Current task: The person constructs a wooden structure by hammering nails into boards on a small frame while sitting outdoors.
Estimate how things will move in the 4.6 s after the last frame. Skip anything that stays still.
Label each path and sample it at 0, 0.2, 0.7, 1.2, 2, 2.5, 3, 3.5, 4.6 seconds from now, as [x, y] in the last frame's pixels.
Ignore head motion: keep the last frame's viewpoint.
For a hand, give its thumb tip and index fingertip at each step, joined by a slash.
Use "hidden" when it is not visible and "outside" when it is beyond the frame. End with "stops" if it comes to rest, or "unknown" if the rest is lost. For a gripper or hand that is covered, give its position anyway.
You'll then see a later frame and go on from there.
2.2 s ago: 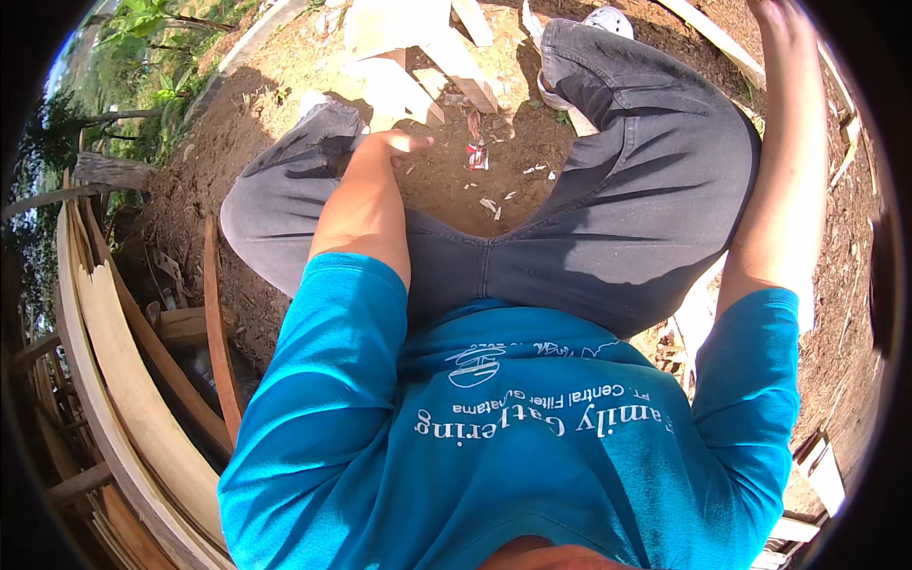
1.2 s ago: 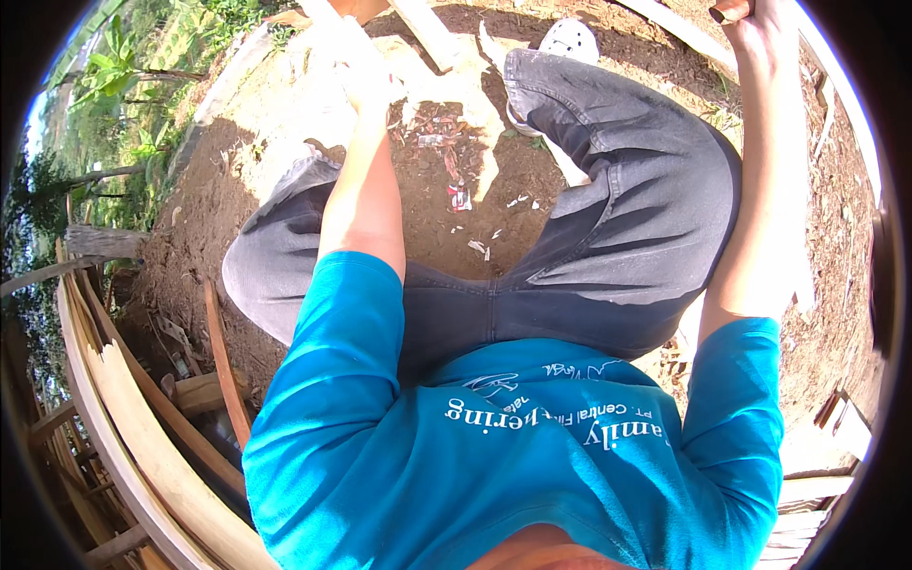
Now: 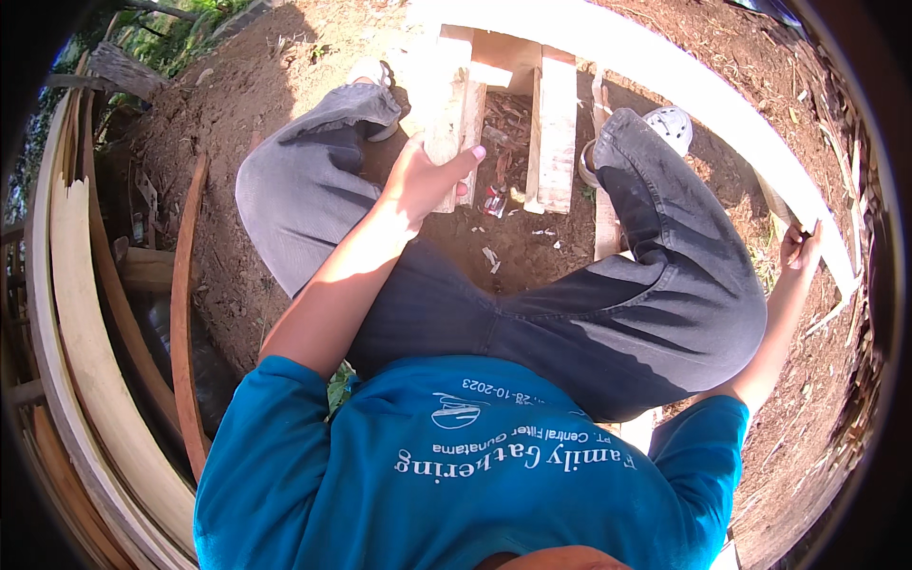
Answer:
small wooden frame: [502, 97] [493, 119] [494, 129] stops
long pale wooden plank: [684, 80] [662, 100] [649, 124] [652, 122] [531, 93] [575, 86] [581, 97] [581, 96] [666, 135]
hammer with wooden handle: [802, 235] [813, 238] [782, 215] [814, 306] [503, 32] [514, 34] [517, 39] [515, 43] [494, 73]
left hand: [481, 152]/[469, 149] [432, 126]/[461, 143] [437, 114]/[458, 137] [439, 115]/[460, 131] [460, 113]/[448, 127] [274, 290]/[275, 286] [306, 301]/[301, 294] [333, 305]/[327, 301] [326, 311]/[313, 306]
right hand: [818, 216]/[808, 205] [823, 215]/[814, 209] [797, 199]/[786, 198] [826, 275]/[812, 272] [522, 83]/[524, 58] [533, 83]/[531, 49] [531, 89]/[537, 43] [528, 79]/[529, 53] [476, 105]/[498, 71]

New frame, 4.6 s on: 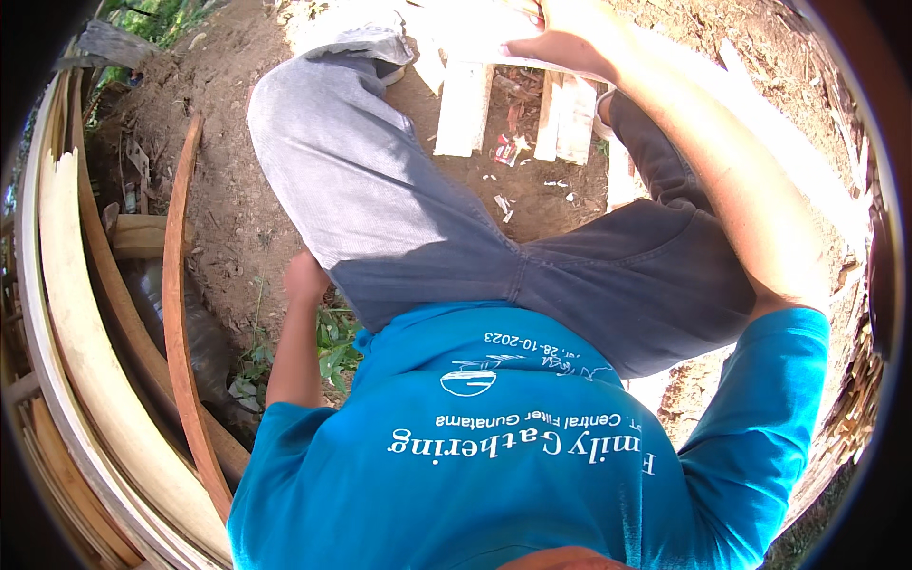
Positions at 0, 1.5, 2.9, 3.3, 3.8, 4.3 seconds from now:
long pale wooden plank: [698, 93] [705, 109] [689, 125] [688, 96] stops
hammer with wooden handle: [524, 14] outside [675, 40] [674, 18] [671, 20] [677, 26]
left hand: [331, 259]/[317, 255] [442, 52]/[448, 56] [466, 53]/[453, 73] [480, 62]/[441, 69] [476, 54]/[434, 65] [489, 58]/[437, 64]
right hand: [504, 42]/[528, 13] [526, 30]/[560, 20] [685, 87]/[701, 84] [691, 63]/[708, 66] stops

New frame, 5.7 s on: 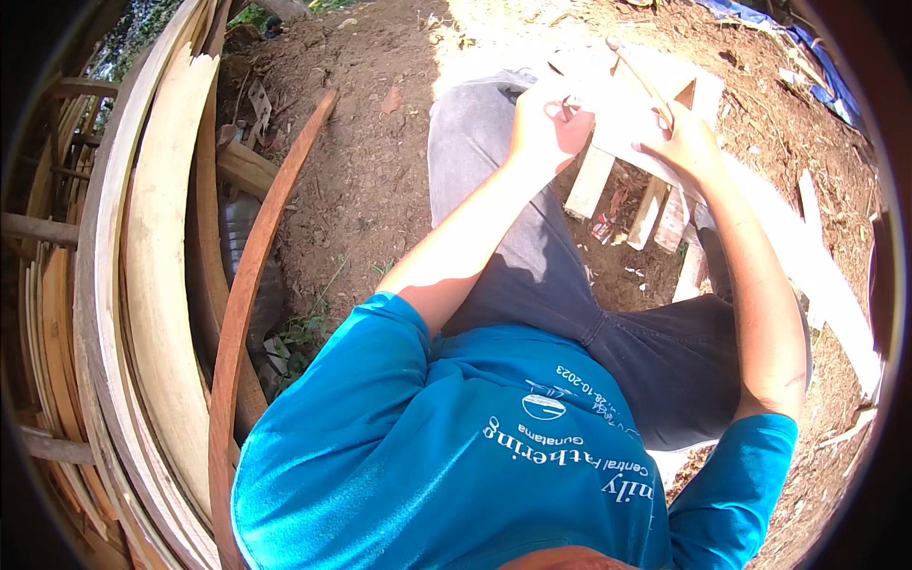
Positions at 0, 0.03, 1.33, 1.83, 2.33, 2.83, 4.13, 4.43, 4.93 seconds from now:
long pale wooden plank: [748, 207] [752, 205] [769, 211] [757, 201] [765, 215] stops
hammer with wooden handle: [644, 85] [648, 86] [657, 92] [646, 89] [643, 84] [641, 84] [667, 103] [663, 104] [659, 119]
small bunch of metal nails: [566, 108] [569, 104] [618, 101] [589, 90] [590, 91] [588, 94] [601, 98] stops
left hand: [586, 100]/[585, 91] [590, 100]/[589, 89] [633, 107]/[630, 102] [614, 92]/[614, 86] [616, 100]/[611, 92] [614, 98]/[611, 91] [616, 104]/[610, 94] [619, 105]/[608, 96] [619, 106]/[597, 104]
right hand: [640, 143]/[663, 116] [639, 143]/[662, 115] [655, 150]/[672, 132] [637, 152]/[663, 137] [639, 145]/[663, 129] [637, 145]/[661, 128] [688, 146]/[691, 132] [681, 155]/[686, 133] [679, 153]/[682, 139]

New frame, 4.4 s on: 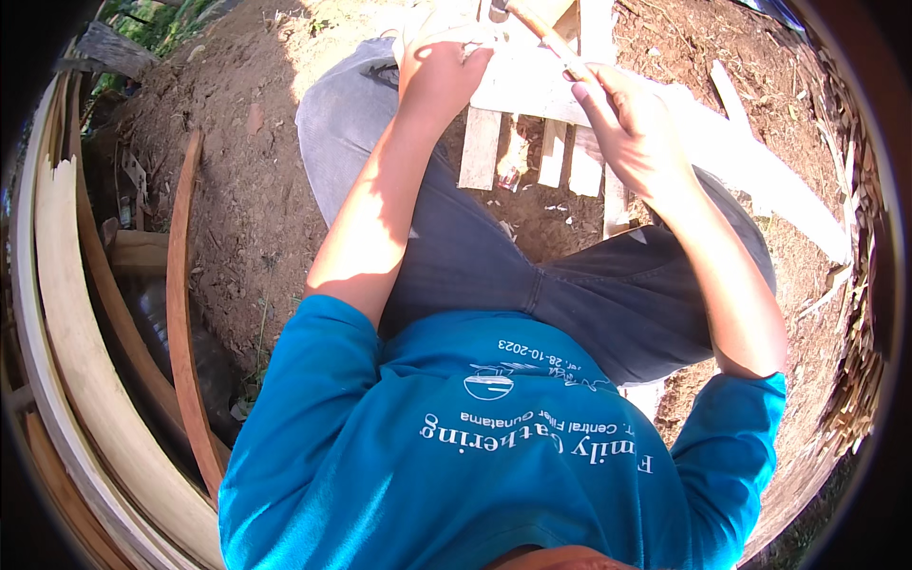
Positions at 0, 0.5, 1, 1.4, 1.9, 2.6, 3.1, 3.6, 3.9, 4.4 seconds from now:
hammer with wooden handle: [547, 38] [545, 57] [554, 37] [556, 42] [570, 22] [550, 52] [548, 32] [538, 42] [584, 34] [570, 39]
left hand: [493, 50]/[477, 43] [493, 51]/[468, 55] [475, 56]/[452, 30] [484, 78]/[480, 84] [496, 89]/[486, 94] [496, 89]/[492, 94] [489, 79]/[485, 84] [485, 68]/[466, 71] [496, 66]/[495, 69] [485, 64]/[473, 63]
right hand: [580, 92]/[582, 65] [577, 91]/[577, 72] [527, 80]/[559, 57] [527, 78]/[560, 57] [557, 41]/[570, 38] [578, 101]/[577, 68] [538, 34]/[557, 18] [530, 52]/[540, 30] [574, 70]/[571, 37] [579, 82]/[576, 48]

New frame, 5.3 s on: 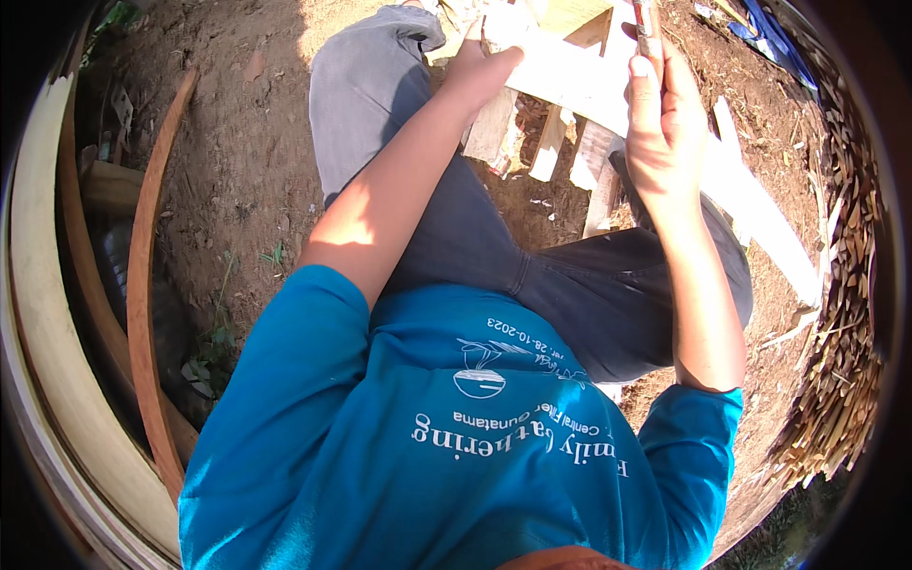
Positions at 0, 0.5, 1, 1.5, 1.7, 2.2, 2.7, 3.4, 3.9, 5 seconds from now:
hammer with wooden handle: [647, 28] [618, 33] [624, 32] [589, 35] [577, 31] [588, 42] [592, 25] [564, 55] [645, 23] [632, 25]
left hand: [519, 57]/[503, 42] [519, 55]/[499, 36] [520, 54]/[500, 41] [526, 54]/[490, 43] [507, 58]/[487, 52] [514, 52]/[518, 71] [508, 64]/[506, 78] [522, 60]/[485, 57] [524, 60]/[477, 58] [534, 67]/[499, 49]
right hand: [626, 61]/[630, 26] [610, 79]/[613, 50] [604, 82]/[604, 54] [569, 65]/[590, 59] [561, 61]/[580, 54] [602, 81]/[601, 85] [592, 86]/[590, 85] [596, 94]/[592, 93] [630, 85]/[611, 84] [612, 85]/[613, 86]

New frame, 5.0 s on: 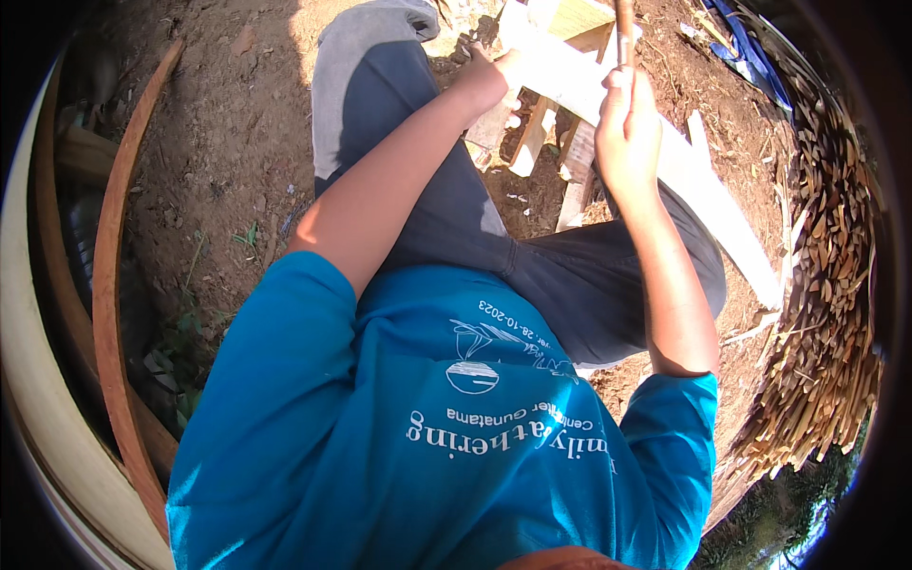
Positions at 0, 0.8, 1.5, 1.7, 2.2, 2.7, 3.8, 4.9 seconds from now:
hammer with wooden handle: [626, 31] [647, 34] [607, 26] [570, 53] [551, 60] [563, 55] [602, 38] [625, 46]
left hand: [519, 63]/[483, 45] [513, 58]/[469, 49] [502, 56]/[456, 50] [509, 55]/[460, 45] [503, 56]/[460, 47] [515, 54]/[473, 50] [491, 55]/[459, 52] [507, 64]/[487, 59]
right hand: [603, 82]/[601, 84] [596, 79]/[595, 88] [591, 70]/[586, 81] [593, 83]/[592, 91] [589, 81]/[583, 92] [586, 84]/[589, 99] [599, 65]/[591, 81] [606, 106]/[614, 74]

